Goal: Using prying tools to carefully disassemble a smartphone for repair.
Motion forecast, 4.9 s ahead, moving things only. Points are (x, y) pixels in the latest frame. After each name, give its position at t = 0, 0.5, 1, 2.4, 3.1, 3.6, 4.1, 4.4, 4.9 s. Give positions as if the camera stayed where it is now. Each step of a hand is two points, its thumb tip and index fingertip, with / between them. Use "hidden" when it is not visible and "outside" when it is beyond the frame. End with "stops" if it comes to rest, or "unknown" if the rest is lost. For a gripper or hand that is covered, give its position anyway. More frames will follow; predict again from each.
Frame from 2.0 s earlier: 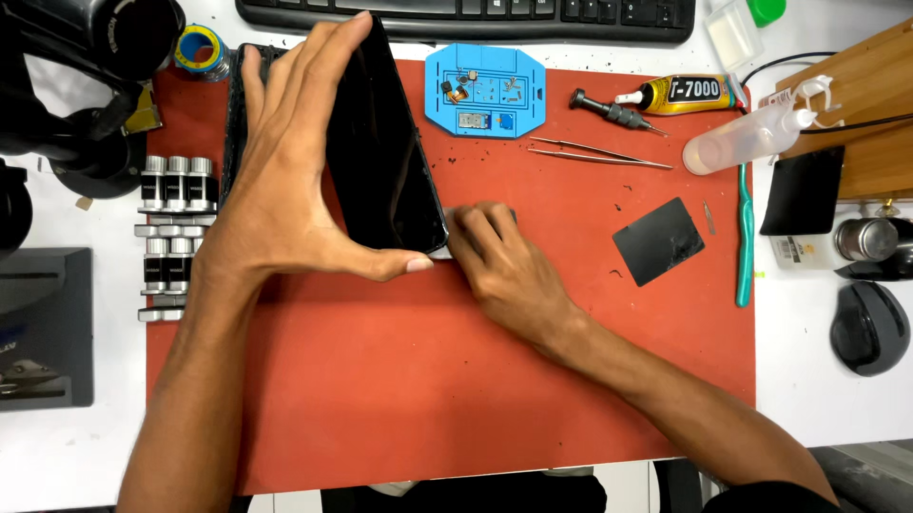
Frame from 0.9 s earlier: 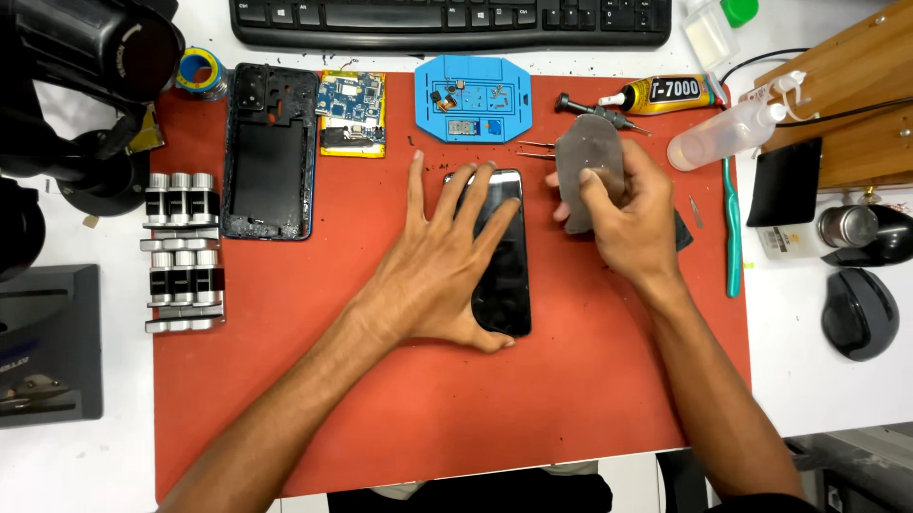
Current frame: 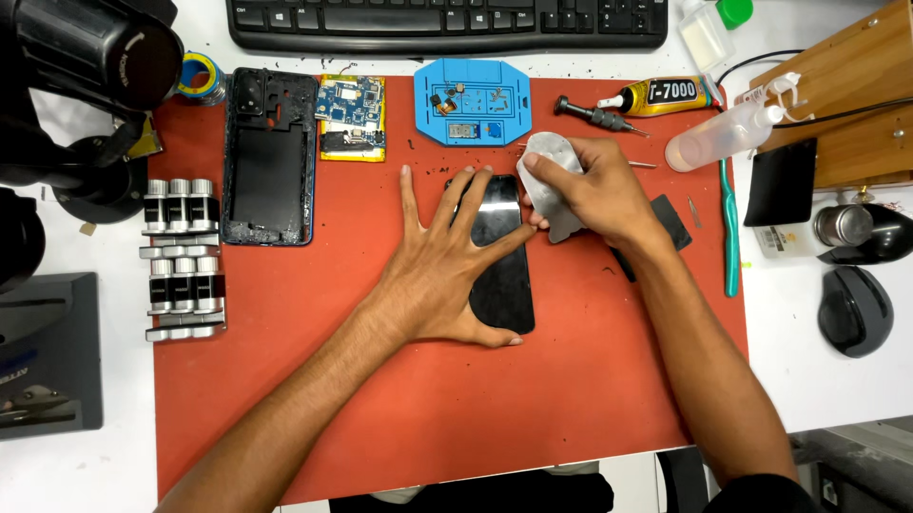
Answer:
thin metal prying card: (553, 182) (553, 193) (549, 192) (557, 330) (552, 222) (574, 210) (568, 216) (552, 206) (544, 193)
left hand: (517, 343)/(543, 220) (521, 344)/(502, 189) (519, 349)/(506, 192) (524, 343)/(503, 192) (518, 345)/(506, 197) (520, 336)/(533, 283) (528, 334)/(516, 240) (529, 305)/(497, 189) (529, 313)/(492, 189)
right hand: (522, 157)/(531, 185) (520, 171)/(535, 196) (520, 176)/(534, 196) (529, 317)/(555, 348) (527, 193)/(536, 223) (561, 173)/(560, 202) (543, 185)/(554, 211) (528, 181)/(542, 209) (520, 176)/(535, 200)

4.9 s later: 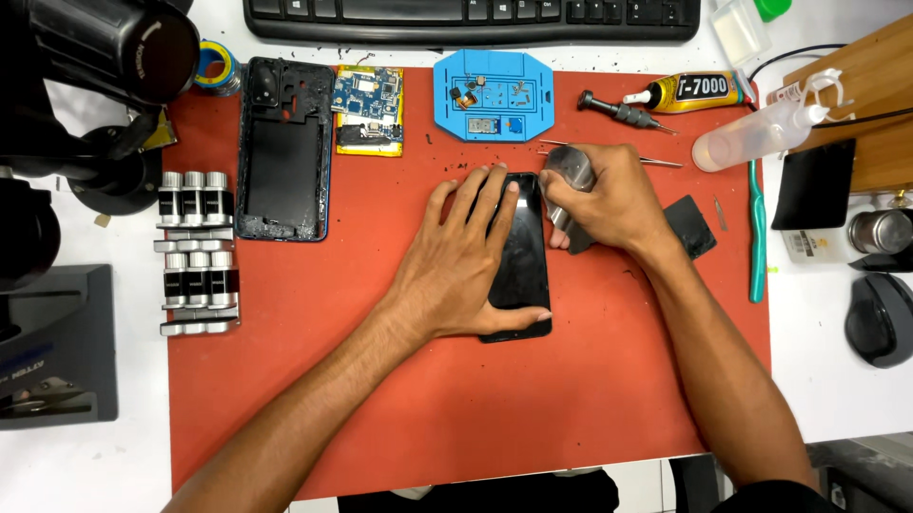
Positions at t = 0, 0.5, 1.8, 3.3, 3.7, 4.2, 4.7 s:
thin metal prying card: (568, 192) (562, 204) (578, 329) (568, 221) (572, 198) (572, 193) (567, 192)
left hand: (548, 315)/(514, 187) (544, 349)/(515, 187) (546, 345)/(517, 189) (544, 347)/(517, 192) (545, 347)/(517, 189) (539, 340)/(528, 195) (541, 338)/(527, 193)
right hand: (543, 174)/(558, 200) (542, 192)/(563, 211) (546, 311)/(573, 346) (548, 199)/(563, 238) (546, 170)/(561, 194) stops

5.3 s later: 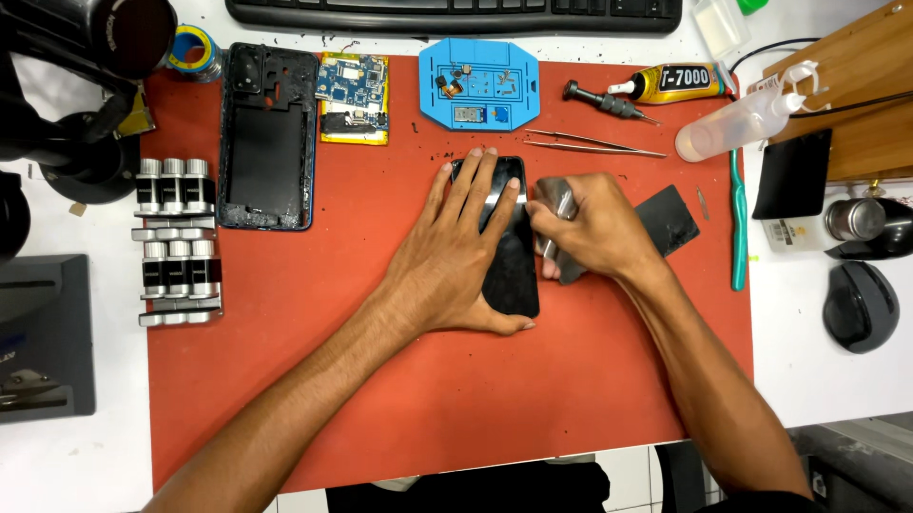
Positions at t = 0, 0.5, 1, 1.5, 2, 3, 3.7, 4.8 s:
thin metal prying card: (556, 224) (563, 300) (563, 330) (569, 324) (567, 314) (568, 233) (563, 266) (557, 252)
right hand: (528, 207)/(555, 231) (534, 284)/(562, 315) (535, 318)/(561, 349) (545, 304)/(556, 344) (538, 296)/(556, 333) (546, 198)/(551, 248) (541, 255)/(562, 278) (538, 232)/(562, 263)

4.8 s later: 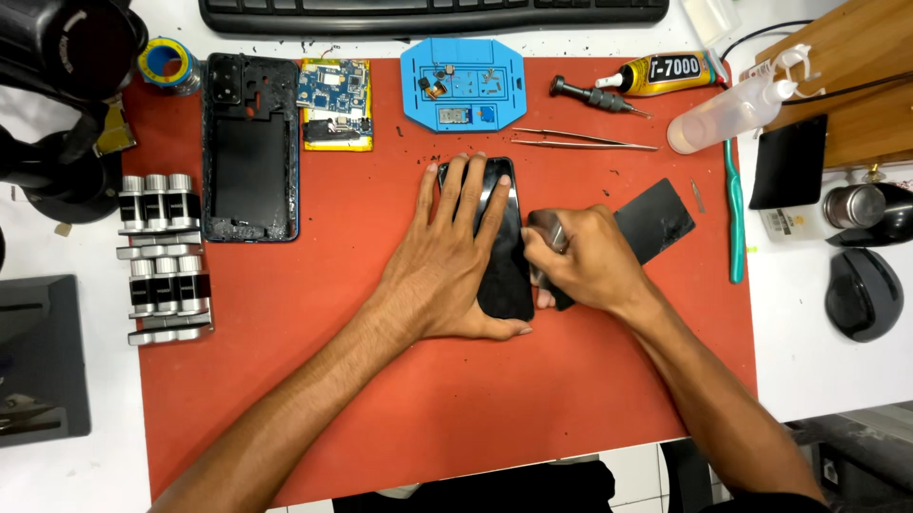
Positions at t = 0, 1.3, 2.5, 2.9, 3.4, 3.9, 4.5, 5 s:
thin metal prying card: (549, 251) (541, 211) (546, 178) (540, 179) (541, 201) (552, 280) (535, 174) (551, 299)
right hand: (529, 231)/(556, 262) (518, 198)/(545, 217) (516, 154)/(535, 183) (520, 164)/(530, 185) (514, 183)/(537, 207) (526, 261)/(550, 294) (505, 149)/(520, 178) (524, 281)/(548, 317)

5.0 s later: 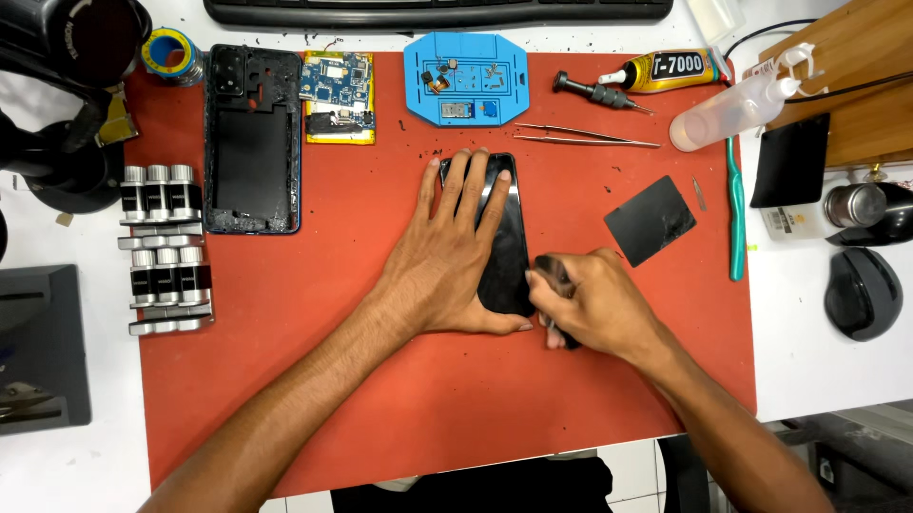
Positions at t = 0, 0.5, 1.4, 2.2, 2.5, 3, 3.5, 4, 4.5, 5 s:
thin metal prying card: (553, 294) (543, 208) (547, 235) (542, 198) (537, 170) (553, 304) (534, 168) (555, 309) (540, 176) (588, 300)
right hand: (526, 275)/(549, 312) (520, 195)/(540, 229) (525, 219)/(543, 251) (515, 180)/(542, 220) (512, 147)/(543, 185) (526, 287)/(544, 324) (507, 142)/(538, 189) (530, 292)/(559, 330) (512, 152)/(538, 190) (560, 275)/(579, 323)

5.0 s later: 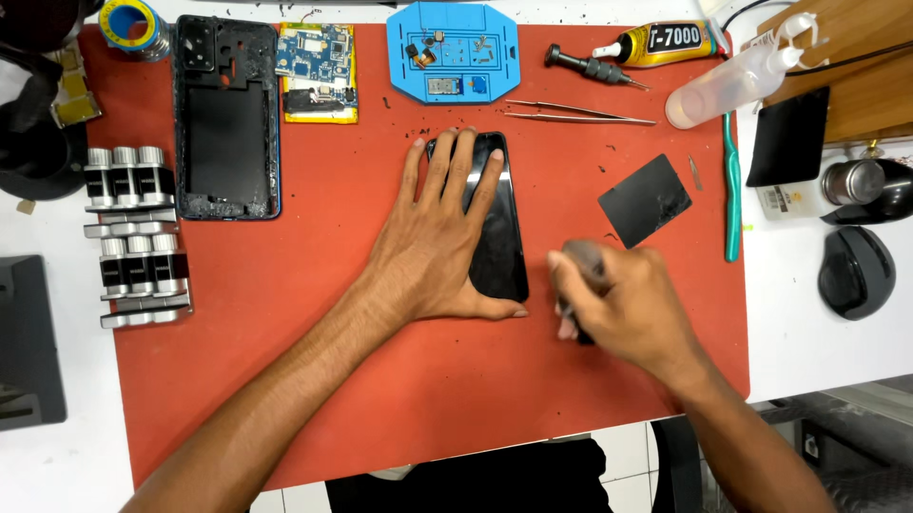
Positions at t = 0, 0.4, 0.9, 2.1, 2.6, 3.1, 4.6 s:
thin metal prying card: (583, 281) (577, 182) (531, 229) (529, 204) (548, 175) (584, 213) (528, 228)
left hand: (525, 312)/(497, 155) (523, 310)/(529, 212) (499, 218)/(514, 200) (489, 206)/(498, 207) (423, 143)/(401, 173) (461, 173)/(451, 138) (473, 192)/(489, 184)
right hand: (555, 256)/(574, 305) (563, 156)/(573, 161) (527, 198)/(528, 211) (505, 210)/(512, 207) (528, 185)/(527, 175) (584, 189)/(505, 201) (541, 201)/(539, 249)

